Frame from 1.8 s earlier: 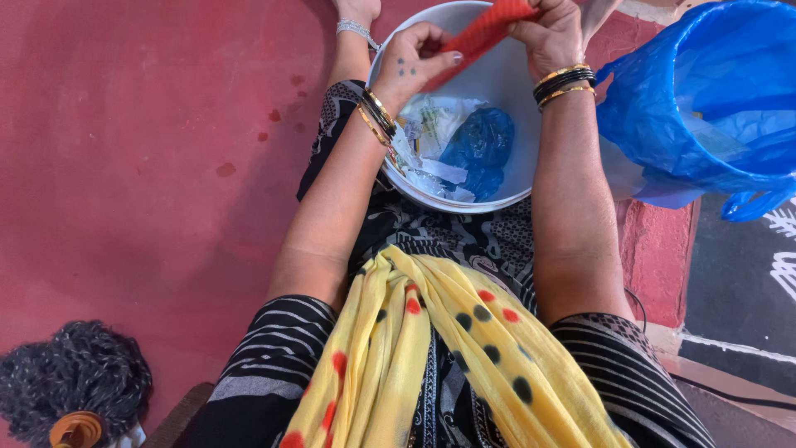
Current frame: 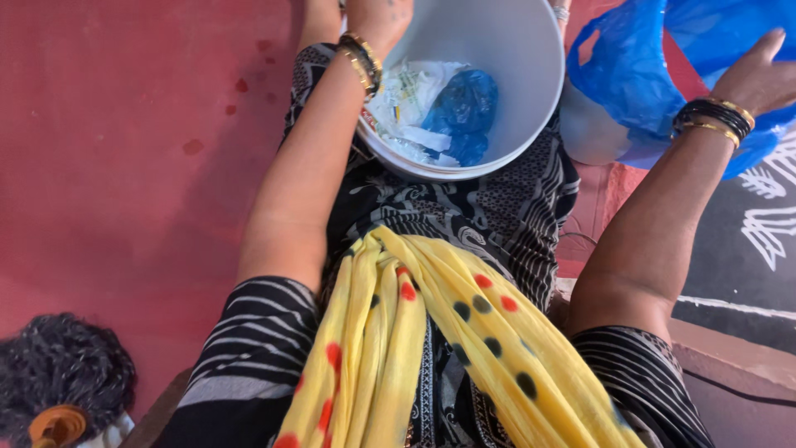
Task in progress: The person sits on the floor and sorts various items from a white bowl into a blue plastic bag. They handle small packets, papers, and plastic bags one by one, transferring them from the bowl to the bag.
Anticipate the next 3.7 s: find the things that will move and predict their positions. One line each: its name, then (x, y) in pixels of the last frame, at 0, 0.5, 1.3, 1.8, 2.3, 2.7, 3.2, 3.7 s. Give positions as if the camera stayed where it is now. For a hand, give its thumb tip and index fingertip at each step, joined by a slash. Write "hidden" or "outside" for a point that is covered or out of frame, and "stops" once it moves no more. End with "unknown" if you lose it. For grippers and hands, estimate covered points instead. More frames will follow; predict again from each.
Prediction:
small white packet with orange edge: (400, 100) (414, 70) (446, 1) outside outside (432, 32) (425, 33) (426, 30)
narrow white paper strip with clear film: (423, 138) (423, 138) (463, 82) (487, 132) stops

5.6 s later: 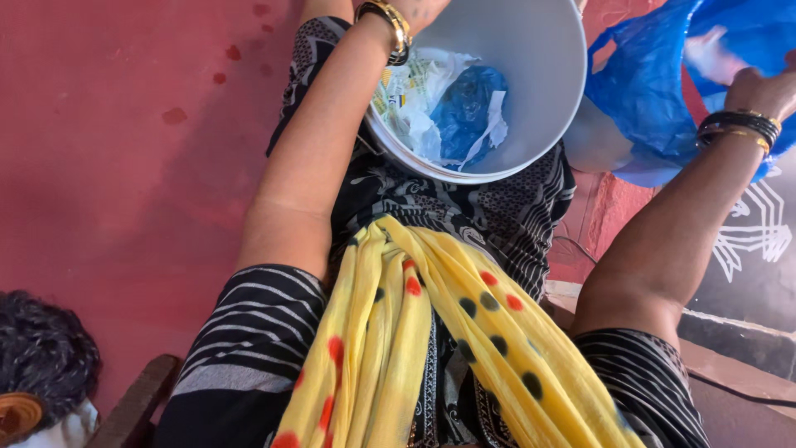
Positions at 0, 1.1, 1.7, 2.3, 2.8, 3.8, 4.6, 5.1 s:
wide crumpled white paper strip: (420, 128) (450, 31) (467, 6) (492, 11) outside (734, 72) (703, 101) (703, 101)
narrow white paper strip with clear film: (493, 124) (493, 124) (493, 124) (493, 124) (493, 124) (493, 124) (487, 137) (457, 101)

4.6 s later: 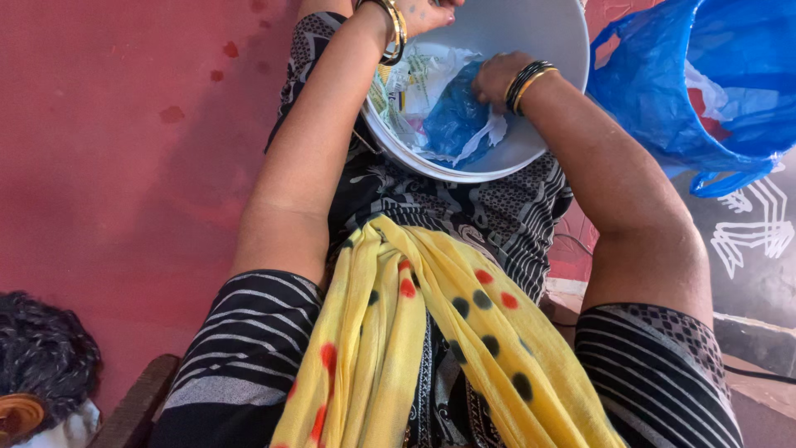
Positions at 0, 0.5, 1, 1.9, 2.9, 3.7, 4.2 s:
narrow white paper strip with clear film: (490, 129) (458, 93) outside (503, 14) outside outside outside
right hand: (502, 113)/(483, 101) (481, 46)/(476, 37) outside outside outside outside outside

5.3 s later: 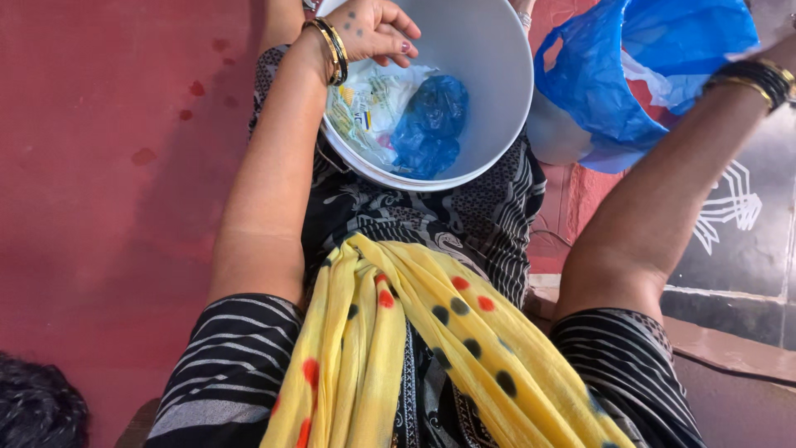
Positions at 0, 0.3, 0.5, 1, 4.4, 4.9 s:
narrow white paper strip with clear film: (746, 53) (782, 54) (608, 59) (413, 30) (680, 66) (680, 66)
translucent plastic bag with green print: (354, 118) (354, 118) (354, 118) (354, 118) (371, 111) (404, 63)
right hand: outside/(787, 17) outside/(781, 30) outside outside (377, 109)/(382, 103) (429, 24)/(426, 15)

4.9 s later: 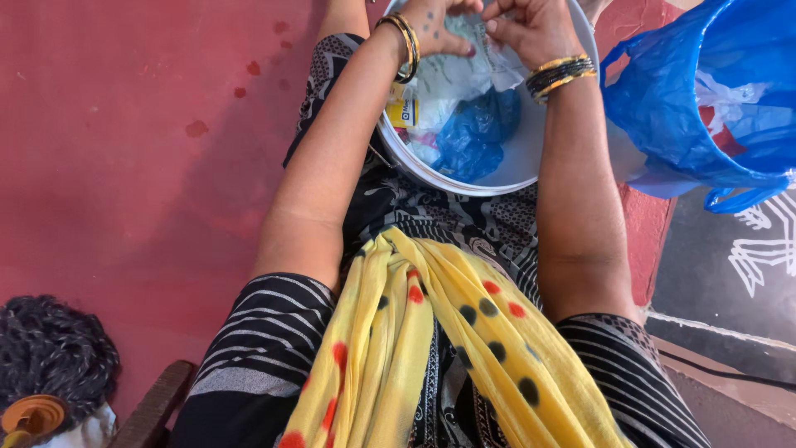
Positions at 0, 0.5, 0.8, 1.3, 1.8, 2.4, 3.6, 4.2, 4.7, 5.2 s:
translucent plastic bag with green print: (463, 65) (497, 57) (480, 37) (486, 41) (487, 48) (468, 64) (752, 75) (729, 92) (708, 108) (708, 108)
right hand: (491, 28)/(489, 19) outside outside (527, 4)/outside (550, 2)/outside (494, 28)/(498, 25) outside (667, 38)/(672, 33) (484, 76)/(480, 73) (497, 98)/(494, 90)

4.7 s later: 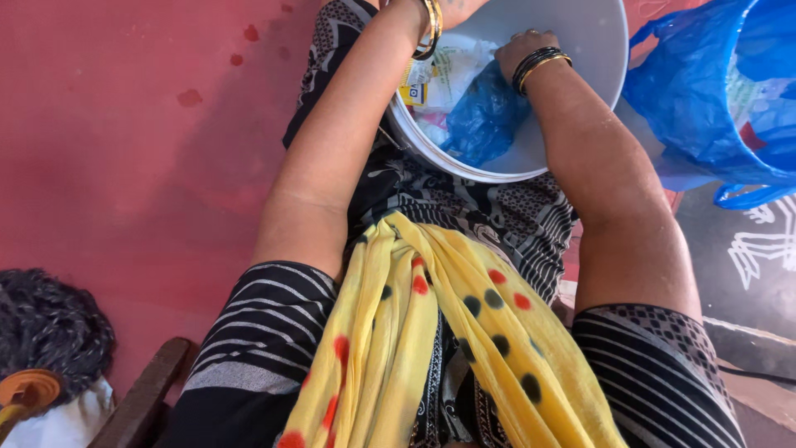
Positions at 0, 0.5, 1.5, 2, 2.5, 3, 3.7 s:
small crumpled blue plastic bag: (485, 116) (487, 122) (475, 99) outside outside outside (543, 18)
left hand: (483, 13)/(481, 11) (482, 19)/(480, 13) (478, 55)/(481, 8) outside outside outside outside
right hand: (506, 60)/(501, 57) (517, 85)/(514, 76) (493, 27)/(497, 17) outside outside (492, 15)/outside outside

